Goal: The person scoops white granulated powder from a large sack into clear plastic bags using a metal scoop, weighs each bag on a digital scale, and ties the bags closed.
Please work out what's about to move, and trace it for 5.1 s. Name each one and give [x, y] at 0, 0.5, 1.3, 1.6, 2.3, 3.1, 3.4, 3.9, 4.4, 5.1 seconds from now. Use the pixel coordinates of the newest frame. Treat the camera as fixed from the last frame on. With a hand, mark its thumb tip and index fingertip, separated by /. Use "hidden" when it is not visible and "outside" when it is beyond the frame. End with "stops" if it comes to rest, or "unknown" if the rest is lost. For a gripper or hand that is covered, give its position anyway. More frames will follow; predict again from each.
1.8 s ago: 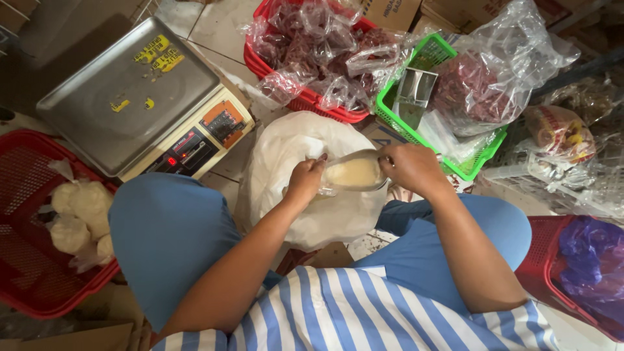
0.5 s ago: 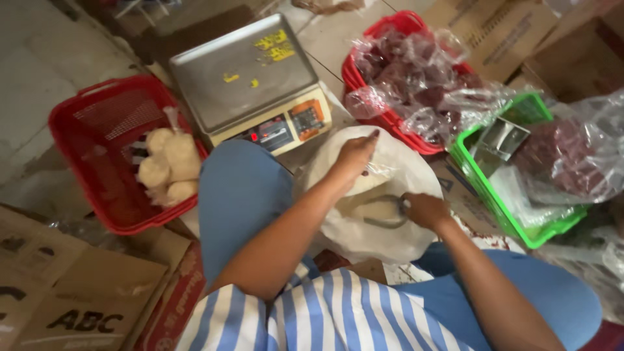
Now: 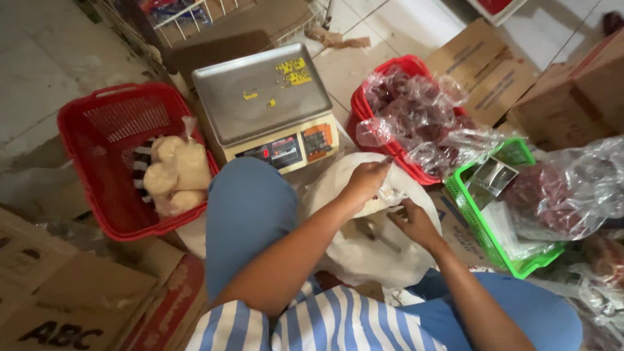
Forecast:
clear plastic bag of white powder: [378, 198] [335, 156] [258, 77] [254, 76] [265, 83] [362, 167] [389, 209] [408, 207] [415, 203] [418, 208]
left hand: [389, 161]/[382, 181] [342, 98]/[342, 115] [291, 100]/[287, 112] [303, 115]/[283, 112] [305, 121]/[288, 114] [353, 125]/[358, 131] [388, 180]/[387, 182] [401, 180]/[404, 189] [406, 202]/[408, 204] [416, 192]/[409, 197]
right hand: [389, 215]/[394, 205] [344, 145]/[338, 137] [300, 111]/[298, 95] [310, 130]/[316, 90] [309, 118]/[305, 118] [369, 148]/[369, 141] [424, 190]/[415, 188] [440, 200]/[432, 193] [448, 203]/[441, 200] [440, 201]/[435, 200]

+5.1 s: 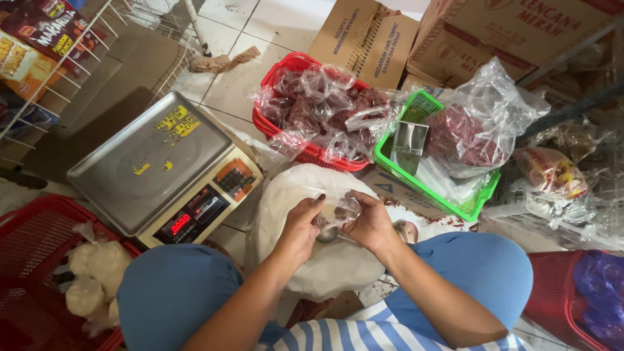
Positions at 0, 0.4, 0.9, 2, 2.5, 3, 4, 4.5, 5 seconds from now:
metal scoop: [327, 234] [327, 234] [327, 234] [321, 236] [346, 231] [316, 208] [324, 248] hidden hidden
clear plastic bag of white powder: [334, 211] [326, 214] [324, 211] [285, 211] [289, 207] [295, 205] [331, 229] [332, 253] [333, 276]
left hand: [321, 199]/[318, 206] [313, 200]/[312, 208] [310, 192]/[313, 203] [280, 181]/[283, 188] [283, 177]/[286, 181] [289, 175]/[297, 176] [329, 207]/[336, 208] [330, 200]/[331, 194] [331, 245]/[346, 254]
right hand: [355, 192]/[349, 193] [351, 195]/[342, 194] [351, 187]/[341, 187] [339, 248]/[341, 243] [389, 232]/[382, 223] [371, 223]/[363, 207] [320, 239]/[323, 208] [362, 208]/[353, 219] [344, 210]/[340, 220]

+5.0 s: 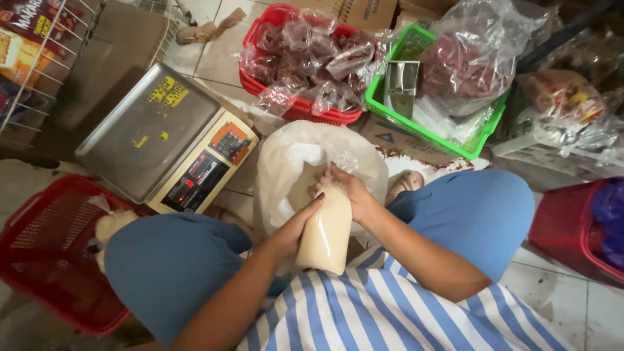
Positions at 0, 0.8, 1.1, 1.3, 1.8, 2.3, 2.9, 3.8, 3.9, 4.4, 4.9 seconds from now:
clear plastic bag of white powder: [327, 228] [326, 231] [327, 230] [327, 230] [328, 230] [327, 234] [336, 223] [332, 194] [332, 192] [212, 158] [146, 135]
left hand: [320, 198]/[337, 207] [322, 210]/[336, 217] [323, 210]/[336, 217] [322, 210]/[334, 216] [324, 212]/[336, 217] [325, 211]/[338, 218] [334, 202]/[333, 193] [311, 201]/[312, 193] [298, 200]/[297, 190] [174, 125]/[183, 122] [131, 134]/[137, 133]
right hand: [331, 164]/[328, 174] [314, 187]/[307, 194] [314, 186]/[305, 194] [314, 186]/[307, 194] [314, 186]/[308, 195] [315, 187]/[310, 194] [323, 166]/[317, 172] [340, 184]/[335, 184] [338, 191]/[340, 193] [215, 111]/[209, 119] [185, 106]/[184, 114]

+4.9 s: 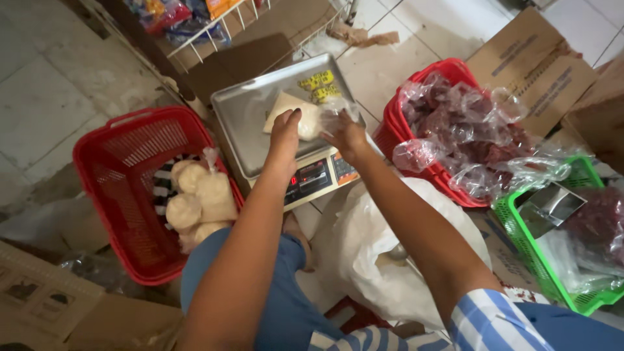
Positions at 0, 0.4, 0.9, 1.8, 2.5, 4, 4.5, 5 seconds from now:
metal scoop: [398, 253] [398, 253] [398, 253] [398, 253] [398, 253] [376, 246] [390, 252] [463, 276]
clear plastic bag of white powder: [297, 116] [306, 118] [305, 122] [383, 182] [441, 228] [390, 215] [406, 221] [418, 246]
left hand: [297, 114]/[293, 111] [313, 117]/[313, 114] [325, 128]/[324, 126] [369, 145]/[366, 149] [431, 205]/[430, 212] [382, 202]/[382, 195] [401, 203]/[397, 197] [424, 218]/[427, 216]
right hand: [344, 111]/[333, 114] [372, 144]/[378, 135] [362, 159]/[380, 139] [387, 165]/[390, 157] [485, 220]/[488, 229] [379, 247]/[381, 235] [403, 254]/[395, 238] [494, 286]/[479, 269]

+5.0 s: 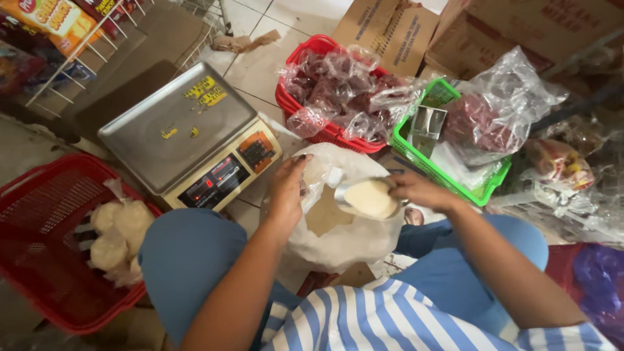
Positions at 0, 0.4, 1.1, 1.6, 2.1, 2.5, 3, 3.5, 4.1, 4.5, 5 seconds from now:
metal scoop: [371, 199] [366, 185] [363, 180] [360, 186] [321, 210] [317, 206] [317, 206] [317, 206] [317, 206] [322, 199] [325, 220]
clear plastic bag of white powder: [310, 185] [328, 187] [331, 189] [310, 183] [277, 175] [224, 137] [159, 107] [159, 107] [164, 105] [165, 105] [176, 108]
left hand: [304, 159]/[308, 158] [327, 168]/[332, 165] [332, 169]/[339, 166] [306, 162]/[310, 161] [271, 157]/[274, 157] [203, 101]/[208, 100] [192, 121]/[190, 117] [204, 149]/[177, 130] [217, 152]/[187, 134] [218, 151]/[201, 147] [217, 151]/[204, 148]
right hand: [391, 195]/[380, 187] [395, 179]/[392, 178] [396, 170]/[402, 170] [379, 184]/[374, 176] [330, 208]/[327, 190] [227, 151]/[217, 138] [208, 131]/[198, 117] [237, 146]/[231, 118] [240, 150]/[238, 138] [333, 200]/[335, 197] [331, 217]/[334, 213]

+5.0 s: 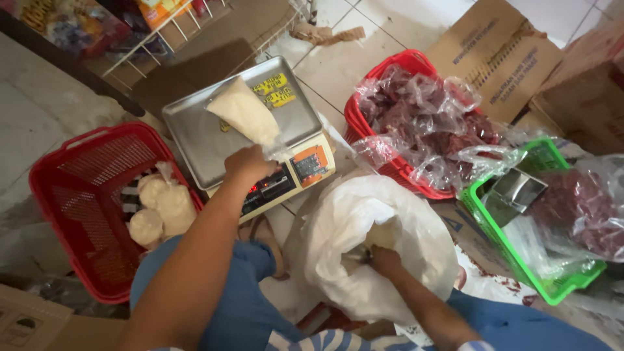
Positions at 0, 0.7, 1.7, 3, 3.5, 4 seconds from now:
metal scoop: [359, 255] [323, 183] [270, 141] [324, 185] [384, 261] [368, 268]
clear plastic bag of white powder: [246, 113] [233, 114] [225, 111] [224, 114] [231, 114] [267, 130]
left hand: [276, 167]/[261, 159] [269, 169]/[262, 162] [264, 165]/[262, 162] [262, 175]/[246, 159] [269, 167]/[251, 155] [253, 114]/[260, 123]
right hand: [367, 256]/[371, 252] [350, 199]/[351, 210] [274, 152]/[290, 168] [347, 205]/[343, 213] [412, 269]/[412, 278] [386, 278]/[389, 276]

